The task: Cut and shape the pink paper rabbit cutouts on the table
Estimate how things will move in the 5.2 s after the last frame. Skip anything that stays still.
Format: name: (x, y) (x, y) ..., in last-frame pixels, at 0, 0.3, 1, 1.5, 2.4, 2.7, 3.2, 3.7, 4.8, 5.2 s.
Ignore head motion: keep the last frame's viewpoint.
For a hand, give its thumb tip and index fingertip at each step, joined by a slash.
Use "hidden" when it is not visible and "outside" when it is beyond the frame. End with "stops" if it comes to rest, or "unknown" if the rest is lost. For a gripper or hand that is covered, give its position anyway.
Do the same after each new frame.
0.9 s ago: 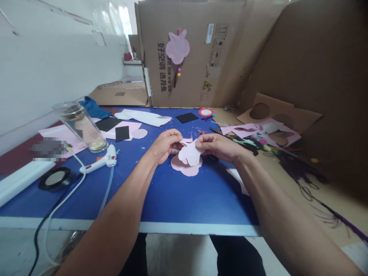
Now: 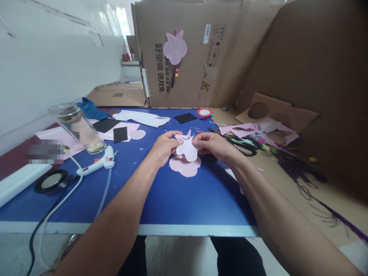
right hand: (191, 143)/(195, 144) (194, 143)/(198, 144) (193, 142)/(197, 143) (193, 142)/(197, 143) (192, 144)/(196, 144) (192, 143)/(196, 144) (192, 143)/(197, 144) (192, 143)/(196, 144) (192, 145)/(195, 144) (193, 141)/(191, 134)

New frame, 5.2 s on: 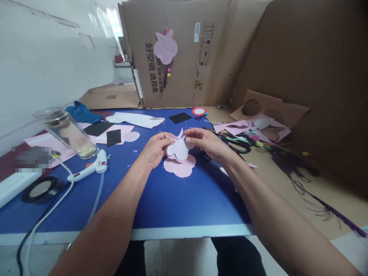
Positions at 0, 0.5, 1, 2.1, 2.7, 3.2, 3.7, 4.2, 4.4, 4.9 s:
left hand: (175, 141)/(174, 138) (175, 140)/(173, 138) (177, 142)/(176, 139) (175, 139)/(174, 137) (179, 143)/(175, 141) (178, 142)/(178, 140) (179, 143)/(178, 144) (181, 144)/(177, 146) stops
right hand: (185, 141)/(184, 135) (184, 144)/(185, 141) (186, 140)/(190, 134) (181, 142)/(185, 143) (181, 145)/(186, 145) (180, 143)/(186, 143) (180, 143)/(186, 143) (182, 141)/(182, 136) (181, 141)/(181, 142) (180, 146)/(183, 146)

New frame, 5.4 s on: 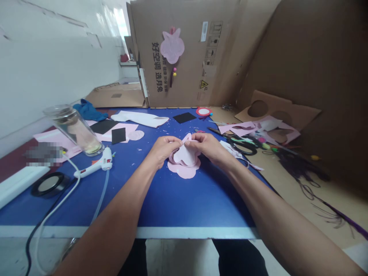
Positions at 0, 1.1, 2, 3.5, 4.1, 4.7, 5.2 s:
left hand: (182, 145)/(183, 146) (183, 145)/(181, 146) (183, 145)/(183, 142) (184, 144)/(182, 142) (183, 138)/(181, 141) (180, 135)/(182, 139) (180, 133)/(182, 141)

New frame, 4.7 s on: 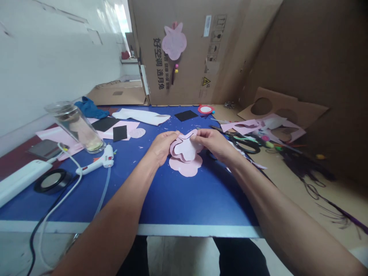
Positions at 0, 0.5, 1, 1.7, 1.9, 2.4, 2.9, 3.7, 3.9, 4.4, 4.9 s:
white rabbit-shaped cutout: (186, 149) (186, 149) (188, 148) (188, 148) (188, 148) (185, 147) (184, 148) (187, 140) (193, 134) (196, 132) (190, 136)
hollow pink rabbit outline: (183, 146) (183, 146) (184, 145) (186, 147) (186, 146) (184, 146) (183, 145) (179, 139) (178, 140) (181, 142) (181, 150)
left hand: (182, 133)/(184, 137) (181, 131)/(184, 139) (181, 130)/(182, 139) (186, 143)/(185, 138) (187, 143)/(185, 138) (186, 140)/(183, 140) (185, 140)/(181, 139) (176, 130)/(179, 133) (174, 129)/(179, 132) (173, 131)/(180, 131) (181, 143)/(181, 132)
right hand: (190, 138)/(193, 141) (189, 139)/(193, 142) (190, 138)/(194, 141) (191, 137)/(194, 140) (191, 137)/(194, 140) (190, 138)/(192, 140) (189, 139)/(193, 140) (193, 136)/(195, 136) (198, 130)/(199, 132) (201, 129)/(202, 130) (196, 131)/(199, 131)

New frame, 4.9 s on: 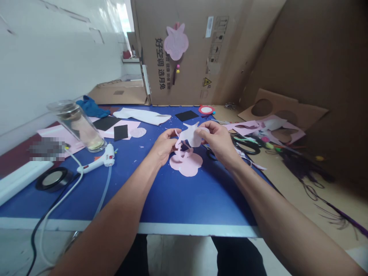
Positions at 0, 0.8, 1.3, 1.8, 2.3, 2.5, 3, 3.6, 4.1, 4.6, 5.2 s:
white rabbit-shaped cutout: (191, 136) (204, 127) (203, 127) (204, 125) (201, 127) (198, 128) (186, 139) (185, 140) (184, 140) (183, 141) (183, 143)
hollow pink rabbit outline: (182, 150) (179, 141) (175, 139) (177, 136) (177, 136) (177, 137) (177, 138) (180, 139) stops
left hand: (181, 142)/(182, 132) (176, 131)/(172, 133) (171, 130)/(169, 129) (169, 129)/(171, 126) (169, 128)/(172, 125) (171, 127)/(171, 126) (176, 128)/(176, 127) (180, 131)/(179, 127) (182, 132)/(178, 127) stops
right hand: (197, 131)/(199, 131) (211, 123)/(213, 124) (210, 123)/(214, 123) (212, 122)/(215, 123) (208, 123)/(212, 124) (206, 123)/(209, 124) (191, 134)/(194, 135) (189, 136)/(191, 136) (189, 137)/(190, 136) (188, 137)/(190, 136) (190, 135)/(190, 129)

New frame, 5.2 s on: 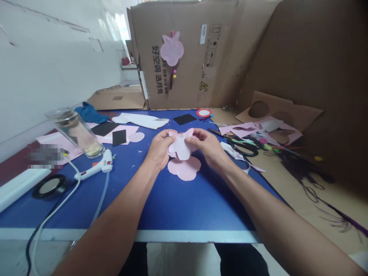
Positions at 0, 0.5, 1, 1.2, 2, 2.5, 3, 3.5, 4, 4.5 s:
left hand: (180, 137)/(176, 133) (181, 139)/(178, 134) (184, 141)/(183, 135) (183, 140)/(184, 137) (181, 138)/(178, 141) (180, 136)/(177, 139) (183, 137)/(179, 140) stops
right hand: (187, 139)/(187, 133) (187, 138)/(188, 141) (187, 138)/(190, 140) (187, 138)/(189, 140) stops

